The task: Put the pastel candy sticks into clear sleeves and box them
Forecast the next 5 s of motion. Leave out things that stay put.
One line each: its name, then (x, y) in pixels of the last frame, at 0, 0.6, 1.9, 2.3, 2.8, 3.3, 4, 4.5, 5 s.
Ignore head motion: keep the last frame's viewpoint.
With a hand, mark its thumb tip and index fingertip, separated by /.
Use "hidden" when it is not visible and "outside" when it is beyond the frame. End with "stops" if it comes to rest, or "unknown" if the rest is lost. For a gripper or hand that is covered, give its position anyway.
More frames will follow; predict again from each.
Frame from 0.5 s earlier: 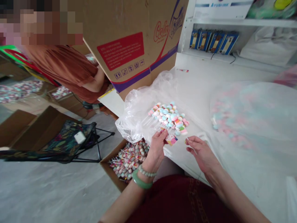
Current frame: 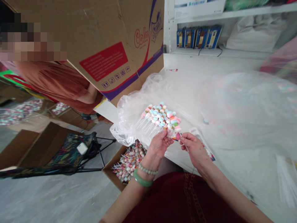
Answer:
clear printed candy sleeve: (170, 132) (161, 125) (163, 131) (165, 132) (166, 131) (167, 133) (169, 134) (170, 135) (166, 134)
pastel candy stick: (176, 126) (179, 134) (174, 139) (175, 140) stops
left hand: (167, 129)/(168, 131) (156, 125)/(159, 125) (166, 129)/(167, 129) (167, 129)/(169, 131) (168, 130)/(171, 130) (168, 130)/(170, 131) (172, 131)/(174, 134) (172, 132)/(175, 135) (165, 127)/(167, 127)
right hand: (181, 138)/(182, 141) (196, 149)/(191, 148) (187, 151)/(189, 155) (185, 153)/(185, 155) (184, 155)/(183, 156) (187, 153)/(185, 154) (185, 150)/(186, 154) (182, 150)/(182, 152) (182, 152)/(182, 152)

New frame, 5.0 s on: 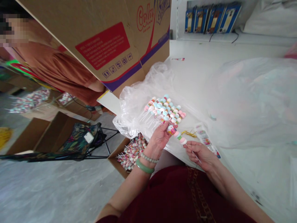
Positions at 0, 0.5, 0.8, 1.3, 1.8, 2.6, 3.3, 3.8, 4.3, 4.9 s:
clear printed candy sleeve: (169, 128) (171, 129) (171, 132) (173, 130) (174, 129) (169, 128) (171, 128) (172, 125) (172, 125) (179, 125)
pastel candy stick: (179, 136) (179, 138) (178, 137) (180, 136) (180, 137) (180, 135) (180, 135) (179, 133) (181, 132) (182, 130)
left hand: (168, 121)/(170, 121) (172, 125)/(173, 125) (172, 124)/(173, 126) (173, 125)/(175, 127) (176, 126)/(178, 127) (175, 126)/(176, 129) (177, 126)/(175, 124) (173, 122)/(173, 120) (177, 123)/(175, 121) (187, 130)/(185, 128)
right hand: (185, 147)/(185, 147) (185, 147)/(185, 149) (187, 148)/(187, 150) (186, 149)/(190, 151) (186, 149)/(187, 151) (189, 148)/(191, 148) (188, 145)/(188, 148) (187, 148)/(183, 149) (190, 144)/(190, 148) (189, 141)/(189, 145)

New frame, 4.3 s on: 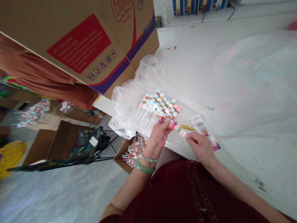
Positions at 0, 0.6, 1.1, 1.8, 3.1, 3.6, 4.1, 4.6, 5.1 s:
clear printed candy sleeve: (166, 122) (173, 121) (170, 123) (165, 131) (155, 142) (163, 145) (169, 136) (167, 134) (177, 134)
pastel candy stick: (176, 128) (177, 125) (174, 126) (168, 133) (156, 142) (164, 146) (169, 137) (167, 135) (177, 134)
gold twist tie: hidden hidden hidden hidden hidden hidden (186, 128) (189, 125) (173, 143)
left hand: (170, 120)/(169, 117) (181, 125)/(180, 123) (172, 120)/(173, 120) (164, 127)/(167, 128) (169, 145)/(175, 144) (174, 156)/(176, 163) (167, 145)/(166, 153) (167, 146)/(165, 149) (177, 145)/(175, 150)
right hand: (187, 139)/(187, 143) (185, 136)/(186, 140) (188, 136)/(188, 139) (180, 145)/(182, 146) (172, 157)/(169, 155) (179, 157)/(179, 154) (189, 131)/(187, 130) (191, 127)/(192, 128) (177, 145)/(174, 145)

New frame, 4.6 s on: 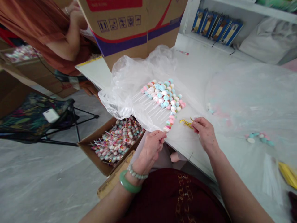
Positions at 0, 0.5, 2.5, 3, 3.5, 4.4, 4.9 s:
clear printed candy sleeve: (170, 123) (182, 124) hidden (159, 146) (124, 148) hidden hidden
pastel candy stick: (169, 123) (181, 125) hidden (158, 147) (125, 148) hidden hidden
gold twist tie: (192, 121) (175, 133) hidden hidden hidden hidden hidden
clear printed candy sleeve: (201, 132) (201, 132) (201, 132) (201, 132) (201, 132) (181, 142) (168, 136)
left hand: (166, 135)/(163, 139) (180, 135)/(176, 141) unknown
right hand: (194, 123)/(194, 124) (178, 137)/(174, 136) unknown

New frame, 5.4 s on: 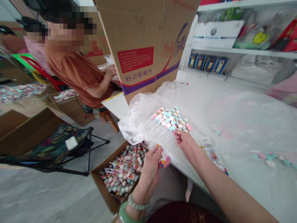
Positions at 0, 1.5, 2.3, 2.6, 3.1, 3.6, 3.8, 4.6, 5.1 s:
clear printed candy sleeve: (161, 156) (165, 145) (176, 149) (179, 148) (175, 146) (172, 145) (172, 145) (177, 149) (184, 147)
pastel candy stick: (182, 128) (183, 152) (182, 156) (180, 150) (174, 146) (172, 145) (171, 145) (176, 148) (183, 148)
left hand: (164, 147)/(164, 146) (166, 139)/(168, 140) (180, 148)/(181, 148) (182, 149)/(184, 151) (179, 144)/(178, 143) (184, 150)/(182, 151) (183, 152)/(185, 151) (190, 159)/(190, 165) (183, 159)/(182, 166)
right hand: (175, 129)/(176, 132) (205, 173)/(201, 175) (195, 177)/(193, 181) (192, 170)/(189, 172) (189, 163)/(188, 171) (189, 161)/(184, 154) (187, 161)/(182, 162) (190, 161)/(188, 159) (204, 146)/(200, 146)

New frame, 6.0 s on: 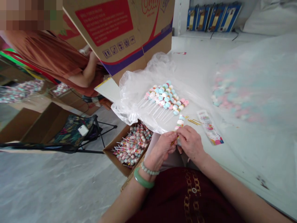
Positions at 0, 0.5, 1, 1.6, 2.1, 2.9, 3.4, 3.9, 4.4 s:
clear printed candy sleeve: (180, 122) (185, 115) (186, 114) (183, 118) (197, 131) (175, 114) (164, 144) (125, 145) hidden
pastel candy stick: (180, 123) (185, 116) (186, 115) (183, 118) (196, 132) (175, 115) (164, 144) (125, 145) hidden
gold twist tie: (193, 121) (192, 122) (183, 122) (183, 128) (182, 133) (175, 138) (170, 141) hidden hidden
left hand: (180, 132)/(177, 139) (186, 123)/(186, 126) (187, 123)/(183, 130) (185, 125)/(181, 132) (188, 137)/(184, 146) (168, 128)/(169, 126) (171, 151)/(172, 152) (129, 147)/(128, 142) (188, 136)/(188, 132)
right hand: (181, 133)/(177, 135) (197, 115)/(193, 115) (186, 124)/(182, 127) (184, 130)/(186, 132) (183, 142)/(181, 133) (171, 126)/(173, 131) (170, 140)/(170, 146) (209, 126)/(212, 126) (218, 126)/(215, 127)

